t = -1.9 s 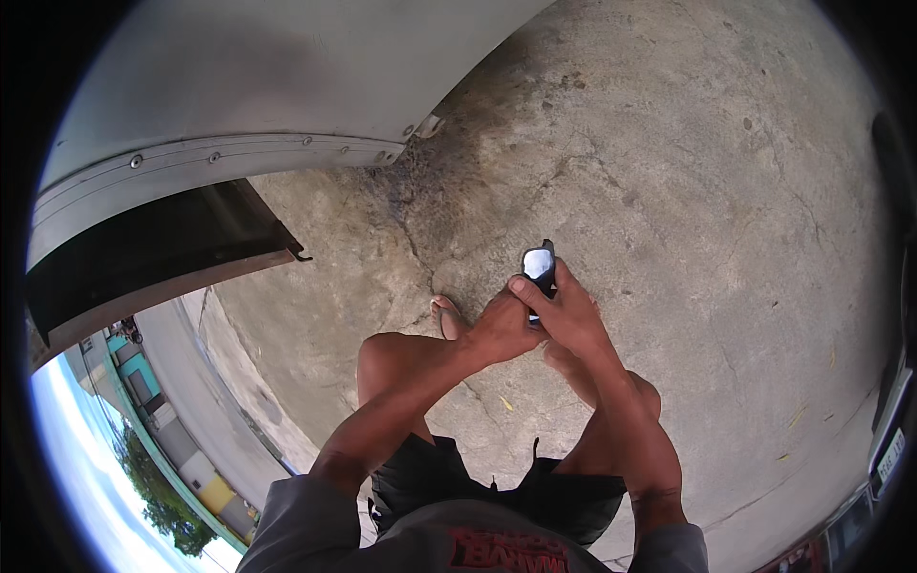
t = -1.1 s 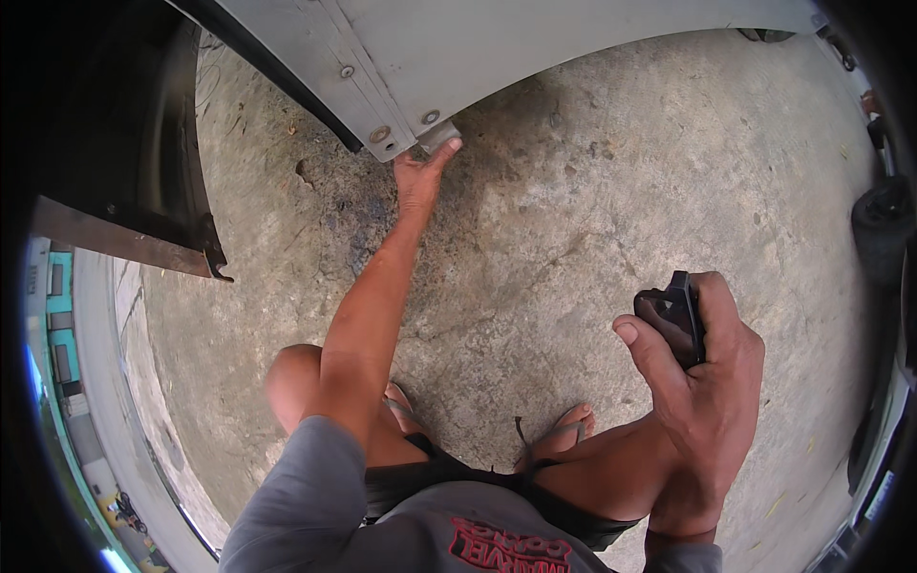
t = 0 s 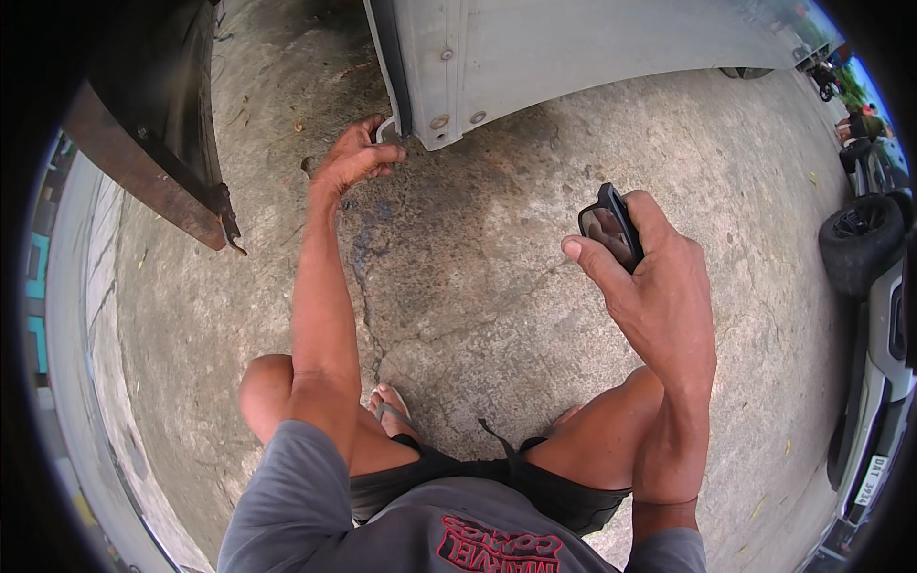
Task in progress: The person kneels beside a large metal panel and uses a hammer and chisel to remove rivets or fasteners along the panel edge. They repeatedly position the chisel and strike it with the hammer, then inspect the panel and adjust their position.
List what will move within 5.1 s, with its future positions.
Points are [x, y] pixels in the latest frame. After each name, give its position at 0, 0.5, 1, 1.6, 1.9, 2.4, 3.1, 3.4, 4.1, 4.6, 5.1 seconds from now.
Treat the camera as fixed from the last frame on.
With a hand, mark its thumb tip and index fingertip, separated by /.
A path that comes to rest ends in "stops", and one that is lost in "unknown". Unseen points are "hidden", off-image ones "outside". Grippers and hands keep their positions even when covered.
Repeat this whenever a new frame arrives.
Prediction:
black sunglasses: [612, 231] [599, 229] [571, 231] [549, 230] [557, 233] [545, 227] [566, 230] [575, 233] [558, 242] [520, 257] [495, 256]
bent metal latch with forked end: [387, 133] [444, 158] [404, 159] [430, 155] [419, 155] [415, 147] [430, 140] [456, 144] [467, 152] [416, 156] [423, 151]
left hand: [401, 156]/[386, 122] [450, 159]/[447, 151] [416, 100]/[438, 104] [456, 145]/[460, 107] [460, 115]/[464, 95] [439, 96]/[445, 98] [397, 93]/[410, 98] [395, 91]/[408, 102] [408, 87]/[425, 105] [424, 69]/[436, 97] [408, 65]/[434, 75]
right hand: [579, 243]/[618, 242] [564, 242]/[607, 244] [541, 245]/[583, 244] [525, 244]/[562, 244] [532, 244]/[569, 245] [518, 243]/[557, 239] [540, 245]/[580, 248] [545, 248]/[589, 247] [535, 262]/[576, 258] [502, 283]/[535, 257] [475, 253]/[489, 224]

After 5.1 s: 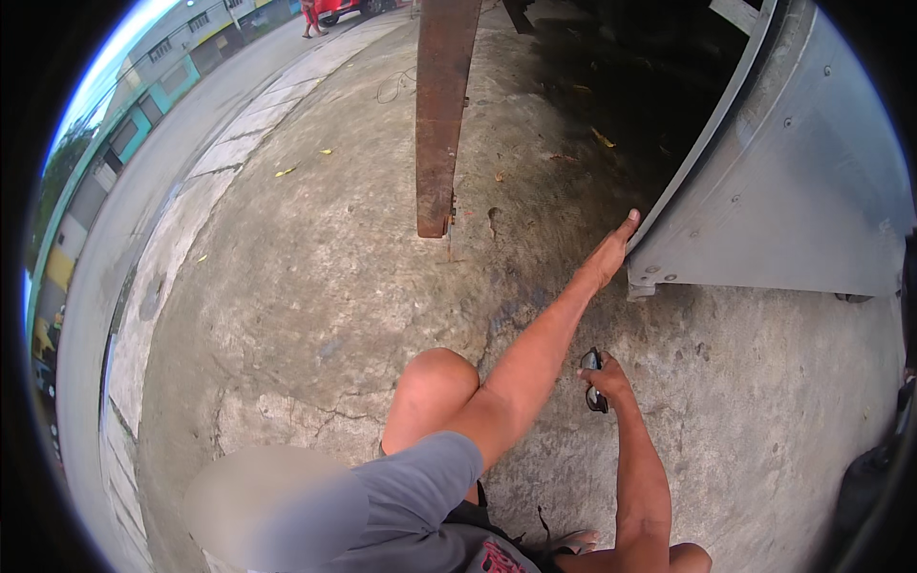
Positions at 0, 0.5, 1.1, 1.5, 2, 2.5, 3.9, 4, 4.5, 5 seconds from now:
black sunglasses: [595, 381] [550, 378] [569, 381] [622, 337] [648, 293] stops
bent metal latch with forked end: [640, 291] [624, 281] [623, 277] [626, 279] hidden hidden hidden hidden hidden [576, 281]
left hand: [635, 208]/[635, 220] [598, 200]/[606, 195] [604, 185]/[613, 186] [599, 191]/[609, 194] [589, 191]/[596, 203] [587, 193]/[598, 208] [595, 200]/[605, 223] [595, 197]/[603, 215] [603, 201]/[618, 216] [588, 219]/[601, 227]
right hand: [582, 371]/[602, 353] [551, 355]/[553, 361] [573, 351]/[570, 362] [623, 310]/[618, 313] [644, 273]/[655, 272] [645, 271]/[652, 272] [645, 282]/[656, 278] stops

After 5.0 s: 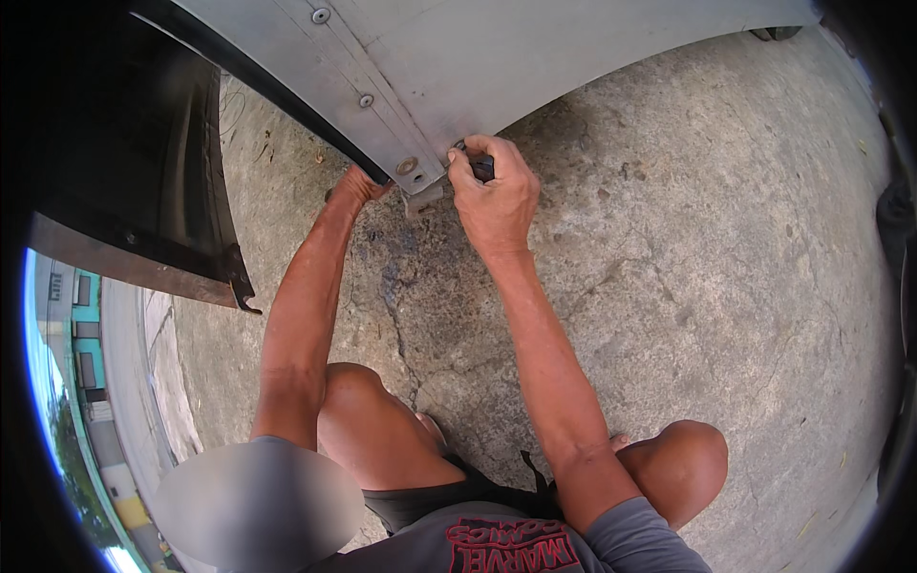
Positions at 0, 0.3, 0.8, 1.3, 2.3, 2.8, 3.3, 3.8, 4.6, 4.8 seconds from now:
black sunglasses: [483, 168] [484, 167] [489, 170] [479, 170] [441, 197] [438, 185] [434, 183] [420, 195] stops
bent metal latch with forked end: [423, 201] [426, 195] [439, 195] [426, 199] [456, 180] [477, 169] [475, 165] [456, 172] [466, 175] [469, 175]
left hand: [382, 136]/[410, 128] [392, 119]/[415, 116] [392, 114]/[424, 112] [390, 115]/[419, 111] [379, 125]/[395, 115] [360, 129]/[365, 121] [354, 133]/[360, 122] [368, 154]/[377, 134] [359, 127]/[388, 123] [353, 128]/[383, 125]
right hand: [456, 155]/[471, 146] [458, 155]/[471, 145] [456, 156]/[472, 150] [455, 157]/[471, 144] [402, 185]/[427, 171] [404, 173]/[426, 163] [402, 177]/[424, 164] [399, 179]/[418, 175] [409, 169]/[431, 162] [403, 168]/[424, 165]

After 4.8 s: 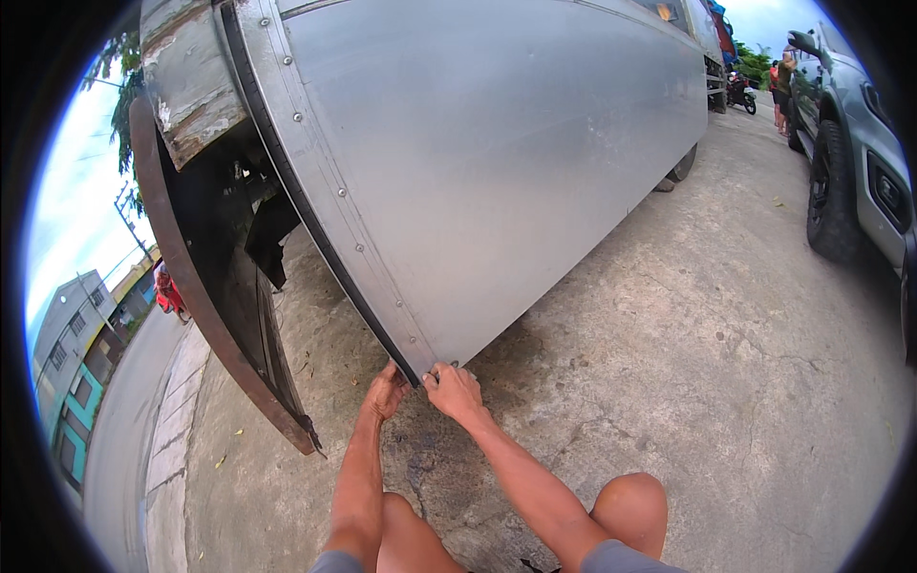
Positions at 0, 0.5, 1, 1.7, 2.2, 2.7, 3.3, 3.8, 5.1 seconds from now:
black sunglasses: [438, 394] [439, 395] [473, 450] [488, 450] [485, 455] [483, 459] [485, 458] [507, 479] hidden
left hand: [396, 354]/[411, 355] [390, 354]/[406, 354] [380, 350]/[407, 355] [387, 349]/[410, 355] [386, 349]/[407, 355] [385, 355]/[409, 369] [442, 441]/[431, 440] [465, 502]/[460, 486] unknown
right hand: [427, 376]/[438, 376] [430, 392]/[443, 396] [441, 422]/[453, 423] [456, 417]/[467, 427] [453, 422]/[464, 423] [451, 426]/[461, 432] [462, 424]/[468, 432] [477, 448]/[488, 462] unknown

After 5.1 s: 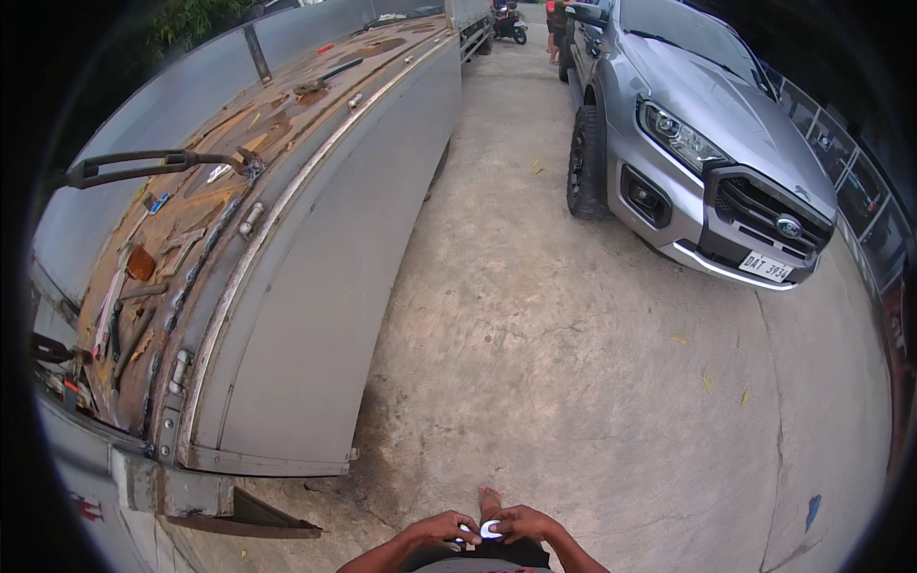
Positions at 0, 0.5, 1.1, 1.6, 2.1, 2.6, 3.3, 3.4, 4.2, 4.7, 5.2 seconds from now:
black sunglasses: [480, 531] [448, 498] [183, 305] [132, 323] [140, 317] hidden hidden hidden hidden hidden hidden
bent metal latch with forked end: [352, 454] [352, 454] [352, 454] [352, 454] [352, 454] [352, 454] [352, 454] [352, 454] [352, 454] [341, 471] [336, 476]
left hand: [480, 538]/[479, 538] [423, 492]/[427, 489] [406, 561]/[412, 566] [438, 551]/[452, 552] [455, 531]/[467, 531] outside outside outside [387, 517]/[378, 506] [346, 488]/[331, 482] [342, 475]/[332, 462]
right hand: [490, 526]/[487, 524] [456, 503]/[453, 501] [194, 312]/[194, 294] [140, 318]/[132, 301] [137, 306]/[139, 298] [141, 311]/[136, 296] [434, 503]/[435, 501] [430, 504]/[431, 502] [364, 438]/[366, 431] [346, 462]/[342, 464] [338, 472]/[333, 470]

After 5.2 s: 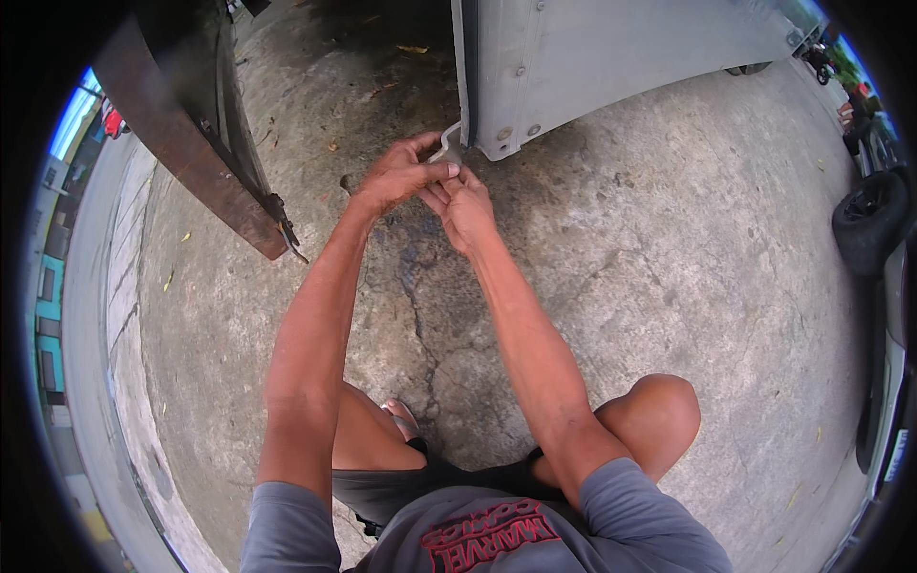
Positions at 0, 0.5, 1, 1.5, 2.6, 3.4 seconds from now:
bent metal latch with forked end: [447, 152] [441, 151] [442, 149] [437, 149] [475, 168] [491, 145]
left hand: [454, 170]/[449, 140] [437, 132]/[443, 130] [441, 87]/[461, 113] [449, 90]/[456, 108] [462, 168]/[461, 157] [486, 146]/[473, 134]
right hand: [444, 166]/[433, 159] [439, 166]/[431, 151] [495, 169]/[476, 166] [525, 146]/[485, 135] [514, 157]/[493, 148] [514, 151]/[509, 143]

